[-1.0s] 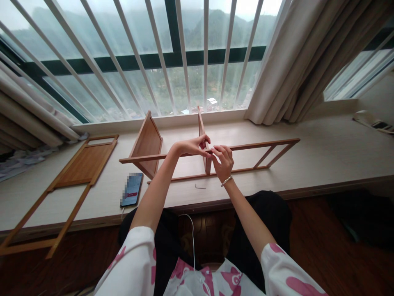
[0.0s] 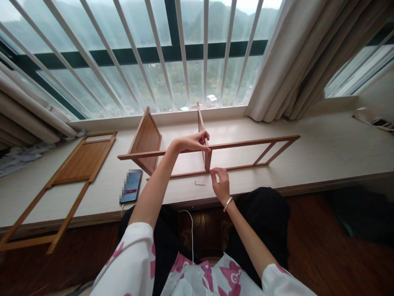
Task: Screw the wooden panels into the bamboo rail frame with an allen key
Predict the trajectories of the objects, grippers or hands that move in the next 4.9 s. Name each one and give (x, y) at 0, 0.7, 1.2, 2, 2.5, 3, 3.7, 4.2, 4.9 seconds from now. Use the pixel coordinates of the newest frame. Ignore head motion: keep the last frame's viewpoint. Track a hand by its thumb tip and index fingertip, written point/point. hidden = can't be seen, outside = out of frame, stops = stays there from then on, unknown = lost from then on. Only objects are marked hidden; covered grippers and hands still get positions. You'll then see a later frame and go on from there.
small metal allen key: (199, 184) hidden hidden (211, 185) (221, 162) (219, 158) (217, 157) stops
right hand: (214, 174)/(212, 172) (193, 185)/(200, 183) (199, 187)/(200, 186) (211, 183)/(211, 178) (229, 163)/(227, 163) (228, 163)/(223, 161) (223, 163)/(221, 161) stops

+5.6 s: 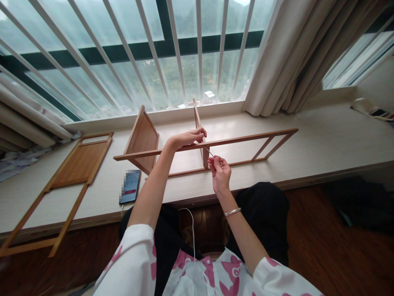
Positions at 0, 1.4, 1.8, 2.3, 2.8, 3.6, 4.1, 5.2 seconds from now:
right hand: (218, 159)/(216, 157) (211, 162)/(210, 161) (211, 163)/(209, 161) (211, 162)/(210, 160) (212, 160)/(212, 159) (214, 159)/(213, 159) (212, 159)/(212, 159) (207, 161)/(207, 160)

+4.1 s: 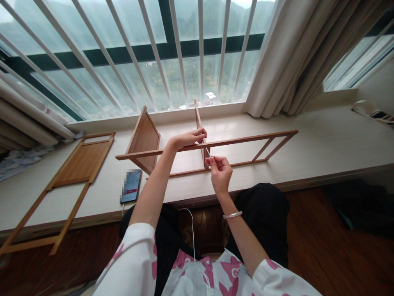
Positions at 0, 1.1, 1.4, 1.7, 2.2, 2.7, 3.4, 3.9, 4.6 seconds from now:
right hand: (213, 159)/(213, 159) (208, 161)/(207, 160) (209, 160)/(208, 159) (211, 159)/(210, 159) (211, 159)/(206, 165) (213, 159)/(211, 164) (214, 158)/(207, 162) (215, 158)/(213, 156) (206, 162)/(201, 154)

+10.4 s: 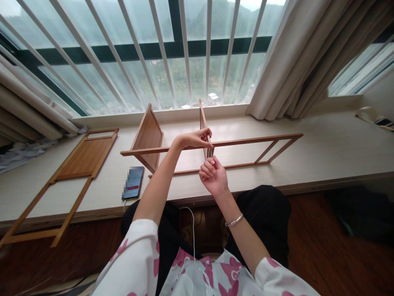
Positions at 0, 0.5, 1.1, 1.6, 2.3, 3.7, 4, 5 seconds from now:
left hand: (213, 148)/(212, 140) (213, 148)/(212, 140) (213, 142)/(212, 140) (213, 148)/(212, 139) (212, 147)/(212, 140) (213, 138)/(210, 140) (213, 144)/(211, 140) (213, 147)/(211, 140)
right hand: (216, 156)/(214, 166) (212, 159)/(205, 164) (215, 155)/(207, 166) (218, 158)/(221, 163) (219, 157)/(206, 164) (216, 156)/(218, 165) (214, 156)/(218, 164) (221, 153)/(210, 163)

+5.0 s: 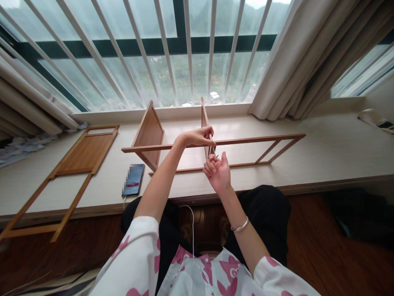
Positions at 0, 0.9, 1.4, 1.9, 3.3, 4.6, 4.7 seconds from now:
left hand: (216, 145)/(214, 138) (216, 134)/(213, 138) (216, 140)/(213, 139) (214, 147)/(214, 138) stops
right hand: (224, 152)/(212, 161) (221, 155)/(210, 164) (214, 159)/(222, 162) (216, 157)/(217, 164) (214, 157)/(210, 166) stops

